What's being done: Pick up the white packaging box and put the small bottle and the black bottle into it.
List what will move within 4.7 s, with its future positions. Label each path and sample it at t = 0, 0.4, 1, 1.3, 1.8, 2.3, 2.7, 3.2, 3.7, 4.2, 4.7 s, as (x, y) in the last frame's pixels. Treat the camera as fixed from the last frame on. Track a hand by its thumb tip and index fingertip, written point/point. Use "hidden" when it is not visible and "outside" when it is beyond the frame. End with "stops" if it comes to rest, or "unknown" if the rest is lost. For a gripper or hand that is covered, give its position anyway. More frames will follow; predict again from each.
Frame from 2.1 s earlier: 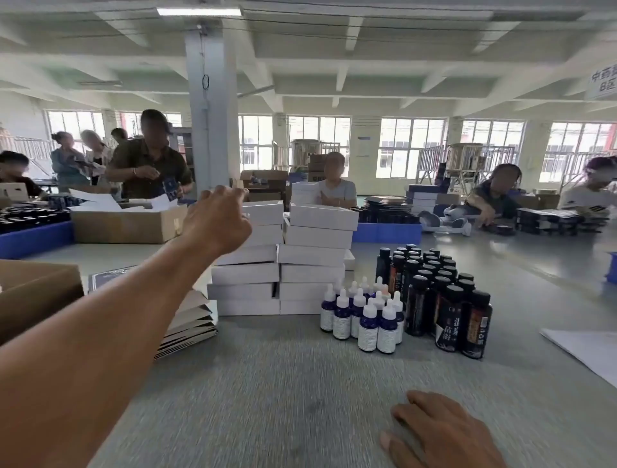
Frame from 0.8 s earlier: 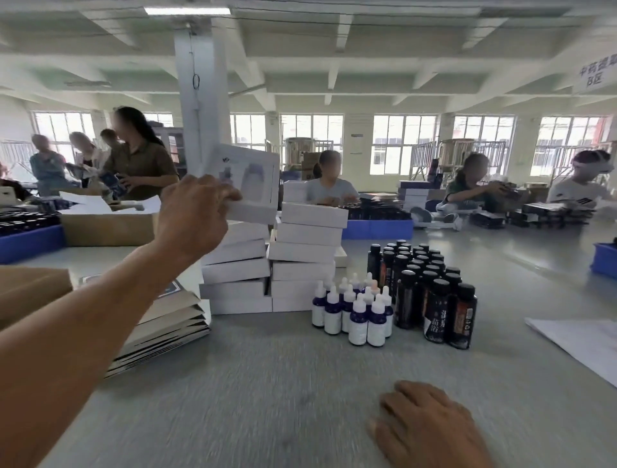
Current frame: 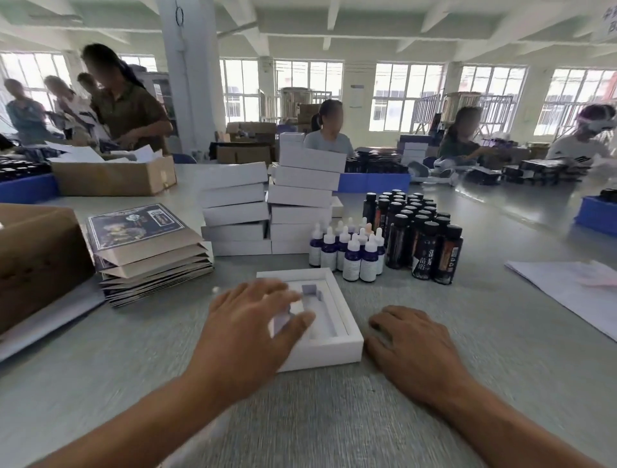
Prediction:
white foam box tray: (310, 317) (310, 321) (313, 327) (314, 328) (316, 333) (322, 333) (331, 332) (319, 340) (321, 340) (318, 341) (348, 345)
small blue dropper bottle with peach tip: (368, 231) (368, 231) (368, 231) (368, 231) (369, 239) (371, 250) (372, 260) (283, 346) (286, 352) (299, 359) (324, 363)
left hand: (309, 308)/(303, 293) (272, 296)/(276, 286) (274, 297)/(279, 289) (275, 297)/(282, 294) (281, 299)/(284, 295) (278, 300)/(288, 290) (287, 299)/(297, 290) (283, 300)/(288, 290) (283, 302)/(290, 297) (302, 324)/(313, 317) (318, 335)/(336, 329)
right hand: (365, 327)/(367, 327) (366, 326)/(367, 326) (374, 265)/(386, 257) (371, 267)/(374, 247) (375, 261)/(377, 247) (369, 250)/(370, 252) (371, 269)/(383, 262) (287, 336)/(303, 317) (294, 340)/(298, 336) (292, 352)/(303, 336) (439, 277)/(468, 267)

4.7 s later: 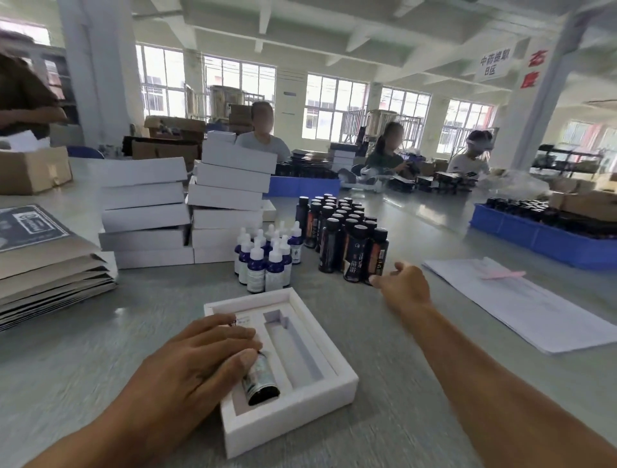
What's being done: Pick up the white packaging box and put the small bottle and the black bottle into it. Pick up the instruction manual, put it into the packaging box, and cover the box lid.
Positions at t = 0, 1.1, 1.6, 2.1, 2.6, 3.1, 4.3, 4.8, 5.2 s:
white foam box tray: (281, 363) (268, 366) (266, 366) (291, 375) (290, 359) (281, 357) (317, 361) stops
black bottle with orange label: (376, 256) (282, 338) (278, 349) (295, 347) (299, 341) (290, 345) (319, 353) stops
navy illustrated box sleeve: (29, 236) (29, 236) (29, 236) (29, 236) (29, 236) (3, 233) (172, 335) (164, 337) (166, 341)
left hand: (246, 358)/(268, 346) (249, 352)/(263, 340) (248, 353)/(262, 340) (314, 387)/(291, 351) (15, 244)/(15, 201) outside (96, 320)/(70, 354) (91, 311)/(64, 290) (99, 320)/(86, 307)
right hand: (370, 279)/(395, 268) (264, 343)/(281, 313) (269, 348)/(284, 334) (304, 347)/(290, 326) (318, 351)/(306, 324) (303, 351)/(294, 312) (340, 351)/(379, 355) (357, 359)/(379, 366) (359, 357)/(379, 344)

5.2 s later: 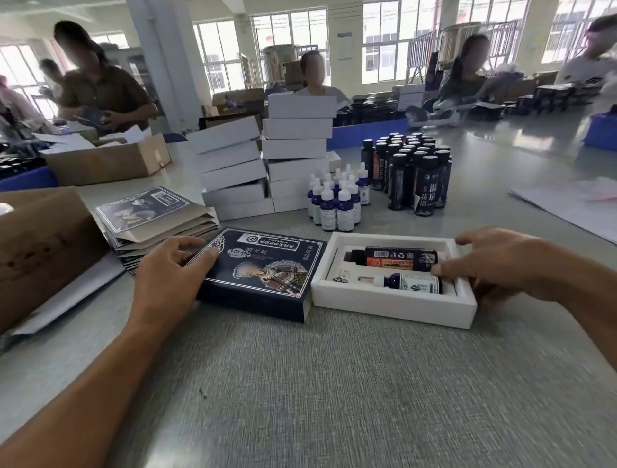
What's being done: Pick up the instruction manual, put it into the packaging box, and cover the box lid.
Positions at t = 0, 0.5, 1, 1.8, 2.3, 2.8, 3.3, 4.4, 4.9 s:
white foam box tray: (393, 278) (389, 279) (392, 284) (369, 278) (372, 278) (381, 276) (383, 281) hidden hidden
navy illustrated box sleeve: (262, 270) (265, 273) (270, 273) (284, 272) (297, 272) (317, 271) (321, 272) (411, 273) (527, 235)
left hand: (217, 247)/(206, 240) (219, 253)/(209, 252) (222, 253)/(217, 258) (239, 256)/(231, 249) (256, 259)/(246, 248) (289, 267)/(271, 247) (294, 268)/(279, 247) (315, 317)/(307, 265) (373, 303)/(361, 292)
right hand: (430, 272)/(450, 260) (429, 276)/(439, 266) (422, 278)/(429, 262) (391, 265)/(392, 264) (382, 269)/(377, 275) (372, 272)/(368, 273) (366, 284)/(359, 252) (450, 314)/(456, 256) (538, 252)/(563, 226)

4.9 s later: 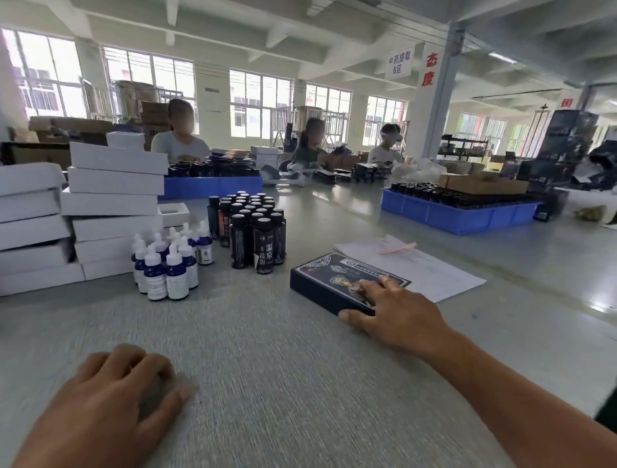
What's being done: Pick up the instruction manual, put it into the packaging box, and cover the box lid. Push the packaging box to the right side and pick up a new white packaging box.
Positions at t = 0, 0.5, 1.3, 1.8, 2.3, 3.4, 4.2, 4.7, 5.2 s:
white foam box tray: hidden (387, 314) hidden hidden hidden (334, 252) stops
navy illustrated box sleeve: (347, 283) (341, 292) hidden hidden hidden (322, 239) stops
white paper sheets: (415, 265) (403, 248) (394, 234) stops
pink pen: (398, 248) (420, 245) (452, 241) (452, 241) (452, 241) hidden hidden hidden hidden
white foam box tray: (120, 158) (120, 158) (120, 158) (120, 158) (120, 158) (120, 158) (121, 159) (130, 147) (83, 372)

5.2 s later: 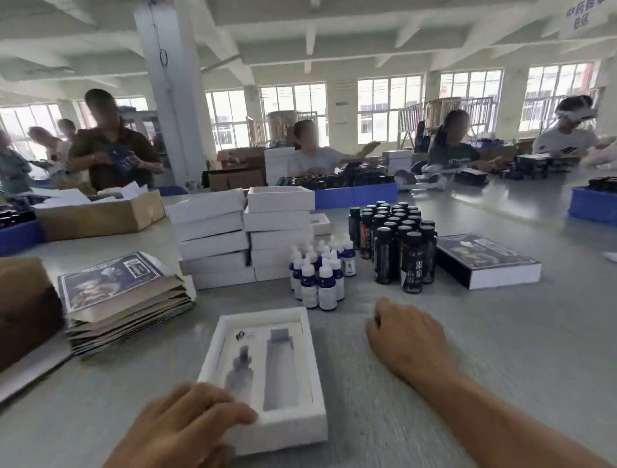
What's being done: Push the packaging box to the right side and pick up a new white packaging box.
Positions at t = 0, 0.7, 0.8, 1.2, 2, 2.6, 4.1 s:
white foam box tray: (264, 374) (273, 388) (281, 385) (282, 384) (309, 390) (312, 392) (318, 381)
small blue dropper bottle with white tip: (348, 256) (348, 256) (348, 256) (348, 255) (268, 394) (264, 422) (284, 418)
left hand: (249, 439)/(259, 423) (231, 351)/(242, 326) (243, 354)/(248, 329) (242, 356)/(255, 330) (245, 337)/(257, 328) (246, 339)/(257, 327) (285, 381)/(302, 377)
right hand: (371, 316)/(380, 326) (358, 273)/(360, 256) (357, 264)/(359, 245) (353, 264)/(356, 266) (249, 396)/(272, 359) (259, 400)/(269, 395) (404, 272)/(426, 279)

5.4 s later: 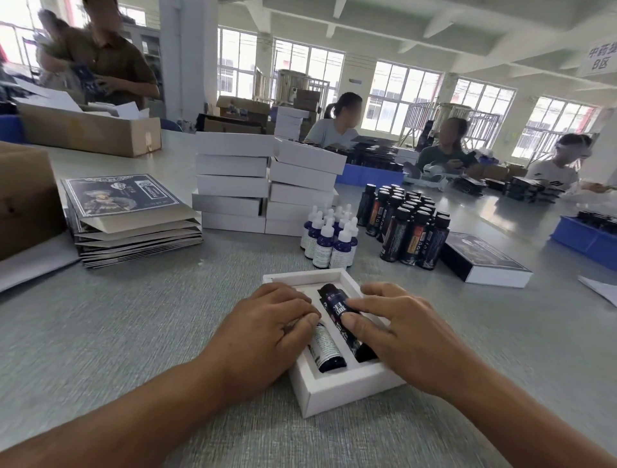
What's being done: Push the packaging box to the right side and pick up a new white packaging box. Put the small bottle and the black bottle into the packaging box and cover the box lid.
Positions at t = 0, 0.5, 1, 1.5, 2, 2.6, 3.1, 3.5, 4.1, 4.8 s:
white foam box tray: (333, 340) (332, 339) (343, 336) (352, 334) (361, 332) (367, 332) (368, 334) (367, 332) (355, 332) (354, 334)
black bottle with white lettering: (346, 319) (349, 319) (361, 318) (373, 316) (385, 315) (394, 319) (403, 332) stops
navy illustrated box sleeve: (123, 198) (123, 198) (123, 198) (169, 227) (234, 269) (240, 282) (234, 281) (226, 287) (228, 291) (239, 286)
right hand: (344, 316)/(340, 296) (341, 332)/(341, 292) unknown

